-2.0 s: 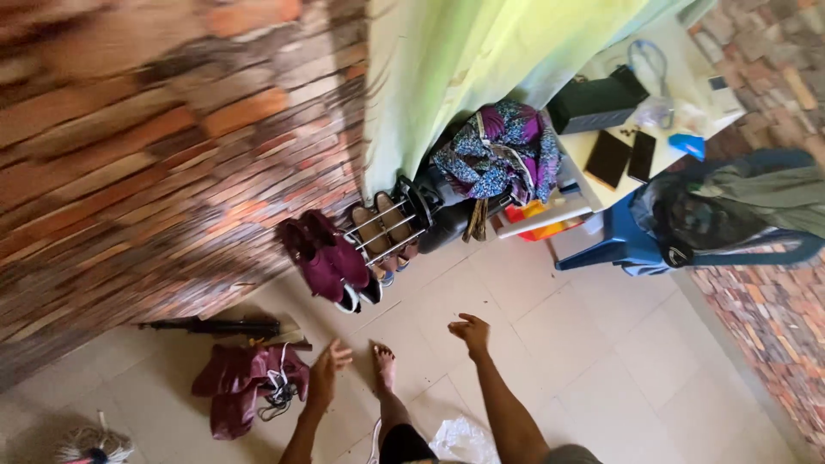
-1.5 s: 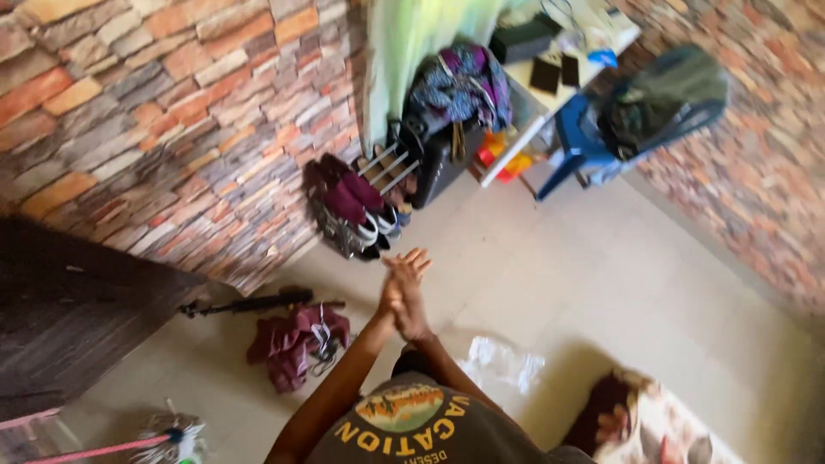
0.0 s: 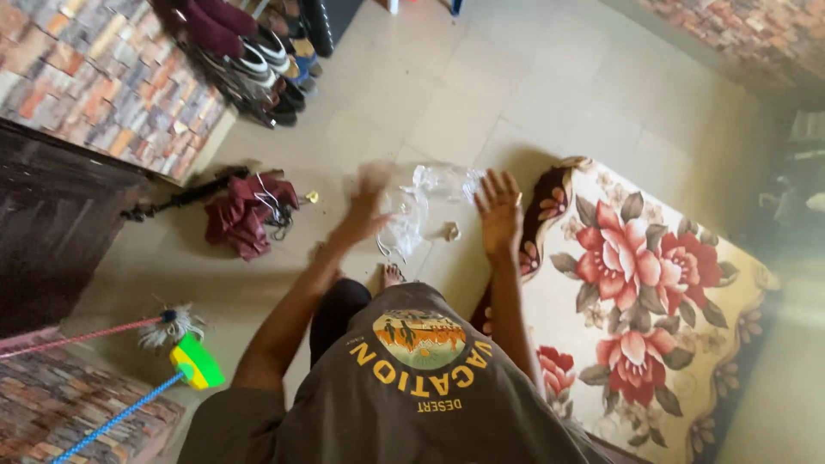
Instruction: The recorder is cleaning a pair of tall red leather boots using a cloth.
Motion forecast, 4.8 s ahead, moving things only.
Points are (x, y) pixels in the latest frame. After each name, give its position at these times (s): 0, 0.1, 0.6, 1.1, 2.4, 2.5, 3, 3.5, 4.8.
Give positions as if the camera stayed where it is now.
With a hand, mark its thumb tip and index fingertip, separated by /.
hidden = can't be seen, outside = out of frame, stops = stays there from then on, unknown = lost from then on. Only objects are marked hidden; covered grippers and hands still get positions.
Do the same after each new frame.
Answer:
tall red leather boot: (251, 200) (251, 200) (251, 200) (251, 200) (251, 200) (198, 227) (174, 218) (116, 181) (259, 135)
left hand: (397, 218)/(387, 175) (367, 218)/(351, 176) (258, 240)/(256, 231) (227, 318)/(226, 317) (242, 293)/(242, 293) (238, 295)/(240, 296) (249, 274)/(260, 270) (250, 206)/(206, 183) (251, 142)/(254, 140)
right hand: (527, 196)/(505, 171) (535, 203)/(523, 178) (451, 201)/(455, 181) (385, 189)/(380, 201) (261, 256)/(256, 249) (262, 254)/(247, 235) (280, 215)/(276, 211) (241, 241)/(233, 215) (386, 192)/(406, 176)

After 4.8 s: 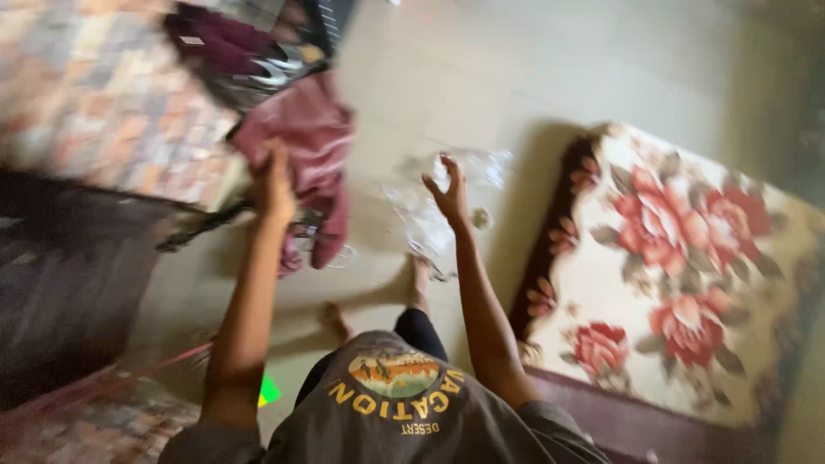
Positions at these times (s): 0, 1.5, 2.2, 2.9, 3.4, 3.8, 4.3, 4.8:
tall red leather boot: (307, 155) (300, 112) (364, 128) (344, 190) (331, 215) (323, 183) (339, 216) (295, 153)
beige cleaning cloth: (481, 218) (454, 141) (386, 129) (373, 122) (328, 121) (345, 186) (376, 144) (363, 73)
left hand: (279, 148)/(279, 144) (244, 183)/(238, 185) (345, 166)/(345, 148) (324, 162)/(334, 138) (294, 170)/(308, 139) (274, 169)/(306, 137) (271, 162)/(302, 130) (247, 178)/(262, 124)
right hand: (423, 178)/(442, 157) (452, 162)/(451, 156) (371, 182)/(364, 151) (347, 142)/(346, 98) (318, 136)/(299, 95) (331, 191)/(327, 142) (369, 145)/(377, 108) (340, 68)/(336, 66)

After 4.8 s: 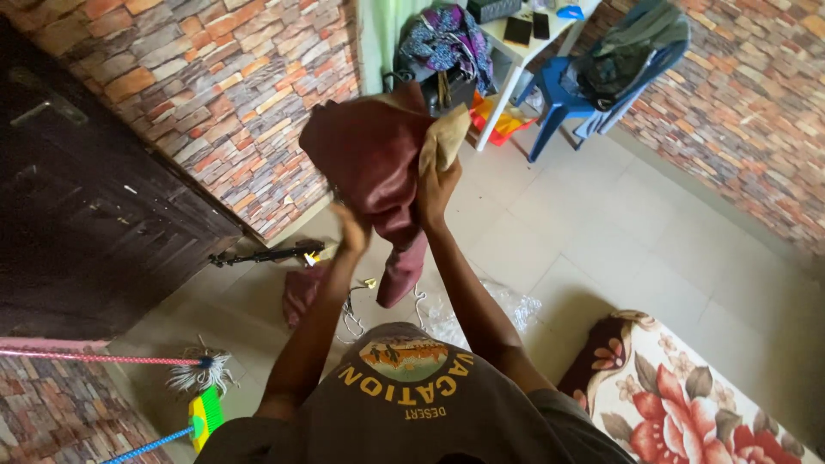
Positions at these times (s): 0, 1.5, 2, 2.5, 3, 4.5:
tall red leather boot: (376, 174) (368, 163) (373, 178) (371, 166) (382, 210) (362, 171)
beige cleaning cloth: (445, 138) (363, 214) (396, 227) (434, 202) (386, 191) (394, 246)
left hand: (323, 200)/(353, 172) (332, 187)/(370, 169) (320, 181)/(355, 155) (314, 182)/(342, 149) (374, 203)/(381, 194) (310, 183)/(329, 153)
right hand: (427, 147)/(424, 147) (361, 251)/(356, 204) (389, 248)/(398, 207) (396, 215)/(429, 188) (385, 226)/(383, 209) (371, 257)/(395, 221)

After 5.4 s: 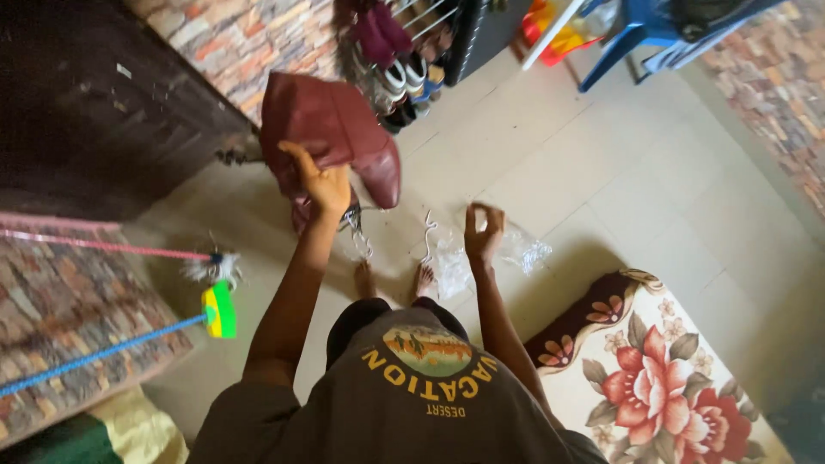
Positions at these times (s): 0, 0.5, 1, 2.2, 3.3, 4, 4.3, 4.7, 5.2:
tall red leather boot: (329, 135) (286, 268) (287, 233) (285, 165) (371, 153) (364, 144) (366, 126) (376, 138) (345, 117)
beige cleaning cloth: (480, 219) (374, 211) (374, 211) (499, 211) (445, 215) (442, 224) (430, 245) (441, 216) (456, 252)
left hand: (295, 154)/(298, 134) (275, 272)/(281, 264) (264, 256)/(259, 241) (240, 164)/(265, 129) (392, 157)/(399, 146) (375, 169)/(379, 149) (378, 158)/(406, 146) (391, 160)/(424, 146) (386, 157)/(412, 135)
right hand: (467, 208)/(476, 202) (404, 278)/(406, 273) (370, 242)/(373, 236) (499, 206)/(501, 195) (407, 228)/(434, 188) (416, 244)/(424, 212) (403, 254)/(424, 211) (409, 200)/(421, 182) (409, 266)/(449, 210)

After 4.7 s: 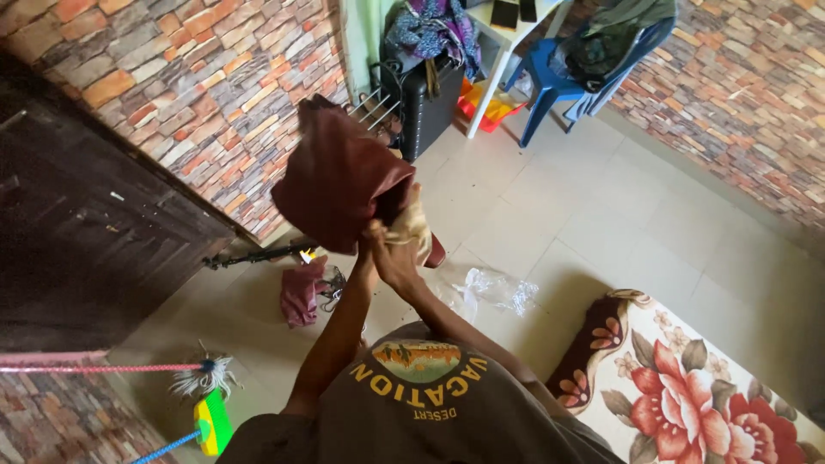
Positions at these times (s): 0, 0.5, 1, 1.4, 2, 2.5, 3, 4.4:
tall red leather boot: (346, 180) (316, 165) (329, 177) (360, 173) (365, 190) (386, 201) (373, 198) (395, 204)
beige cleaning cloth: (410, 228) (424, 245) (407, 245) (422, 177) (432, 182) (471, 133) (432, 227) (429, 250)
left hand: (362, 196)/(387, 180) (355, 191)/(374, 171) (357, 195)/(375, 177) (312, 217)/(336, 198) (304, 253)/(330, 236) (345, 226)/(368, 213) (369, 221)/(386, 212) (373, 204)/(399, 194)
right hand: (380, 220)/(389, 206) (388, 270)/(411, 213) (394, 254)/(403, 204) (425, 179)/(401, 182) (413, 179)/(428, 152) (466, 144)/(486, 121) (425, 206)/(417, 204) (421, 257)/(424, 230)

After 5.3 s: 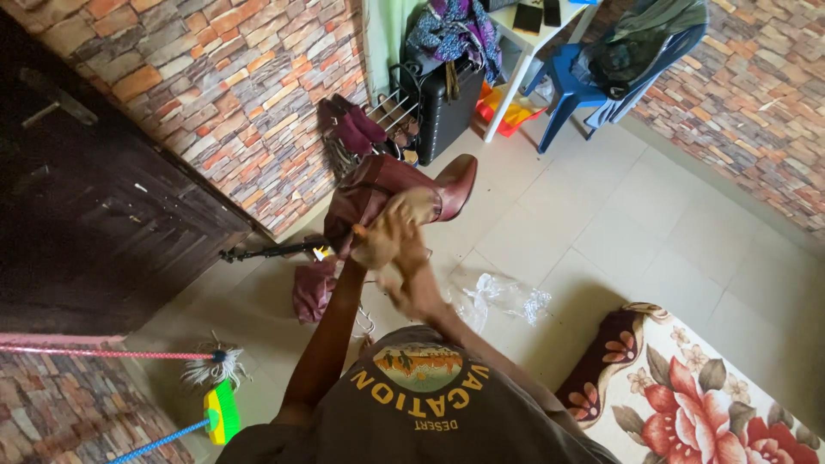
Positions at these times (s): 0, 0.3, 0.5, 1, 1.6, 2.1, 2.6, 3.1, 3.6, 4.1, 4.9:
tall red leather boot: (387, 200) (375, 210) (397, 206) (393, 210) (383, 206) (369, 211) (396, 220) (430, 178) (427, 140) (425, 88) (371, 133)
beige cleaning cloth: (397, 226) (421, 184) (395, 208) (430, 231) (415, 229) (491, 238) (461, 219) (508, 224) (484, 189) (458, 184) (435, 186)
left hand: (361, 233)/(376, 205) (386, 238)/(384, 214) (377, 234)/(382, 212) (380, 234)/(380, 219) (366, 229)/(368, 215) (352, 236)/(344, 196) (378, 247)/(382, 232) (422, 188)/(431, 157) (386, 107)/(392, 146) (415, 62)/(417, 52) (349, 88)/(351, 84)
right hand: (385, 261)/(396, 219) (410, 203)/(410, 182) (389, 230)/(378, 204) (414, 246)/(414, 218) (410, 251)/(414, 225) (480, 244)/(482, 239) (475, 205)/(454, 212) (480, 210)/(462, 209) (469, 158)/(468, 154) (446, 154)/(448, 153) (425, 163)/(426, 164)

